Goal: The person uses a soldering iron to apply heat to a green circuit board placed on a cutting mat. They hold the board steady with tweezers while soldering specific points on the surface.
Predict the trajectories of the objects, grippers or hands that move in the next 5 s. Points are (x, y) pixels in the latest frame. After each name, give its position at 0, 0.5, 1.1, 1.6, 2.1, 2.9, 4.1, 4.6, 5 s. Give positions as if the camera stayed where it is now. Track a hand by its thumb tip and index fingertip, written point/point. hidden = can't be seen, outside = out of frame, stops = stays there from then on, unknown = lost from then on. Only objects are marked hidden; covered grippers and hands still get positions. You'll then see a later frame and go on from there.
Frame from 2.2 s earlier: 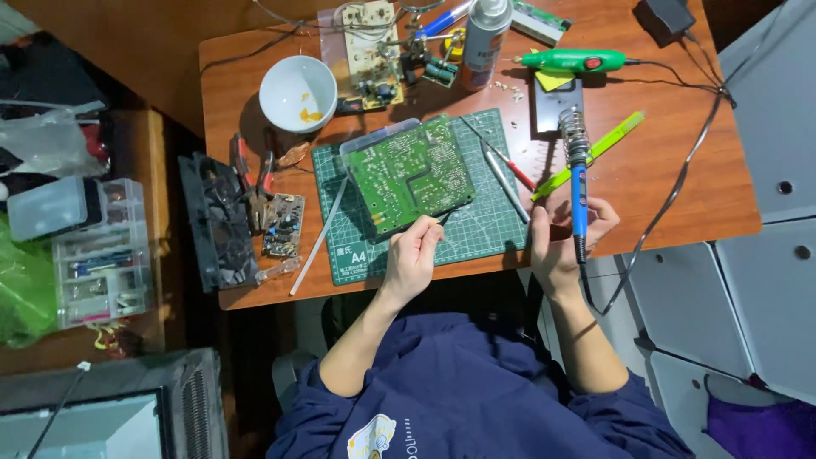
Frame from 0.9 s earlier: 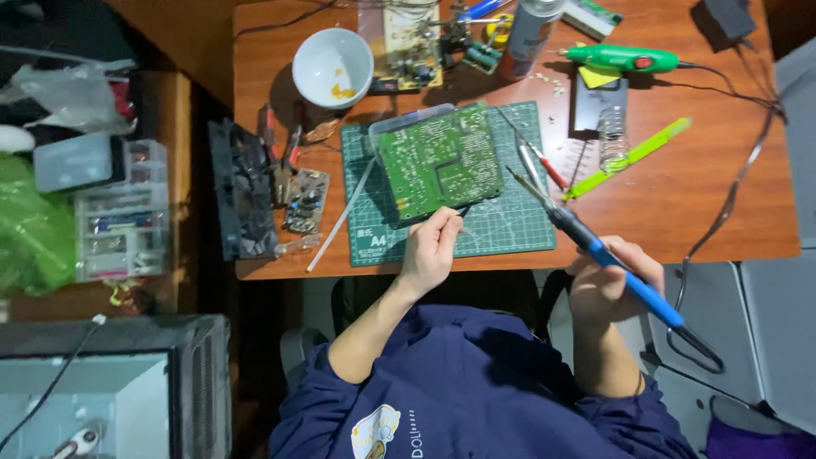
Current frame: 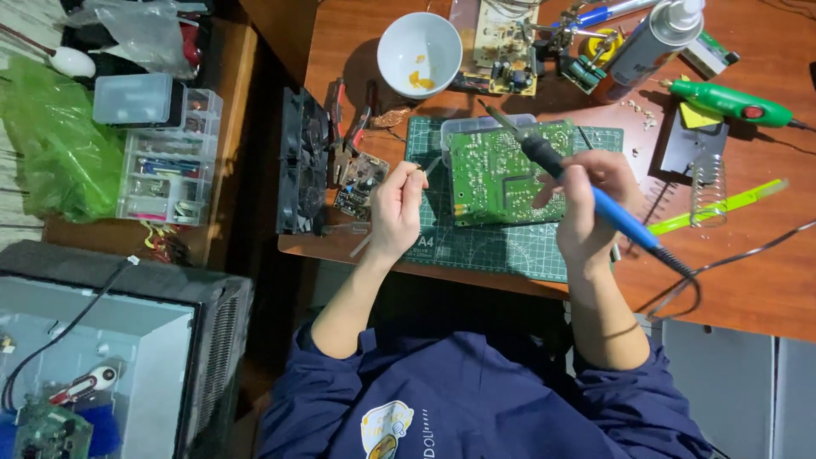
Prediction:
blue soldering iron: (587, 193) (560, 155) (576, 198) (568, 210) (545, 203) (544, 212) (538, 215) (543, 215) (558, 221)
left hand: (417, 172)/(424, 193) (413, 166)/(423, 184) (421, 170)/(427, 185) (429, 181)/(429, 187) stops
right hand: (579, 164)/(566, 158) (530, 144)/(541, 129) (551, 178)/(562, 176) (578, 198)/(540, 171) (514, 186)/(523, 171) (516, 187)/(523, 185) (507, 189)/(512, 190) (517, 188)/(521, 193) (521, 193)/(527, 198)

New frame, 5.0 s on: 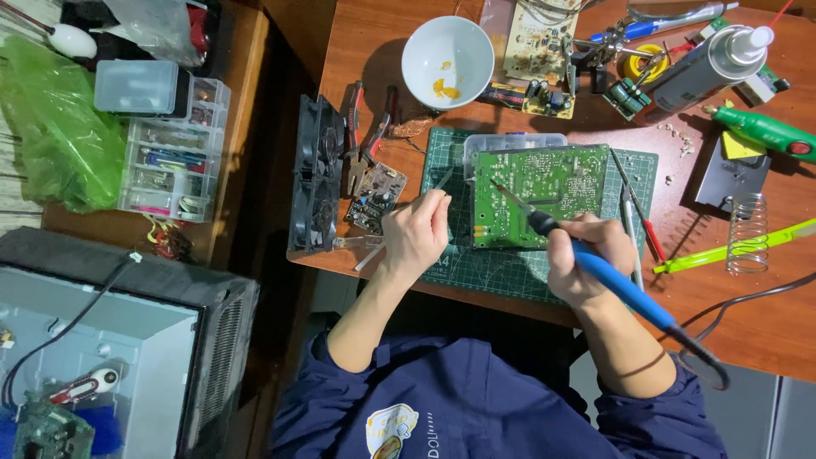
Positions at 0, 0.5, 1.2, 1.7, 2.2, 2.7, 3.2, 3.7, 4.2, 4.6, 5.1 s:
blue soldering iron: (588, 258) (568, 253) stops
right hand: (550, 225)/(556, 230) (536, 221)/(542, 224) (533, 222)/(539, 223) stops

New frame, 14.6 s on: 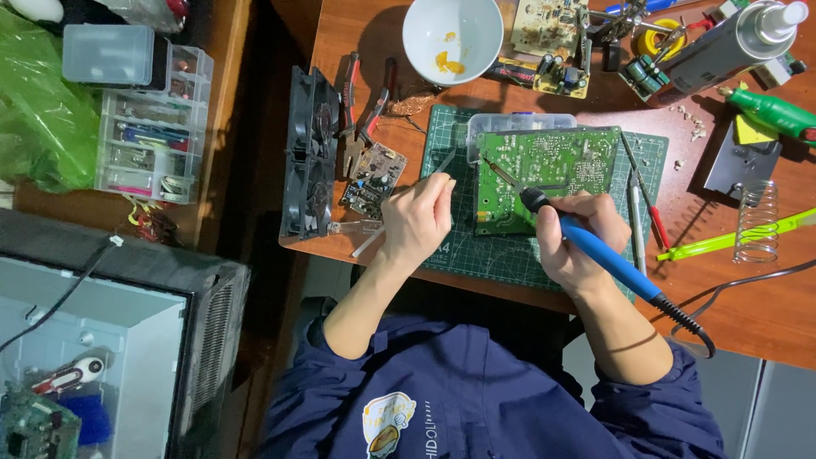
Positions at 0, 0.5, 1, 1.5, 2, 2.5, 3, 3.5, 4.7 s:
blue soldering iron: (583, 238) (589, 240) (583, 238) (592, 223) (591, 230) (589, 229) (585, 228) stops
right hand: (549, 202)/(554, 203) (553, 201)/(556, 204) (549, 200)/(555, 199) (544, 199)/(559, 186) (542, 197)/(559, 196) (540, 196)/(557, 195) (539, 197)/(553, 195) stops

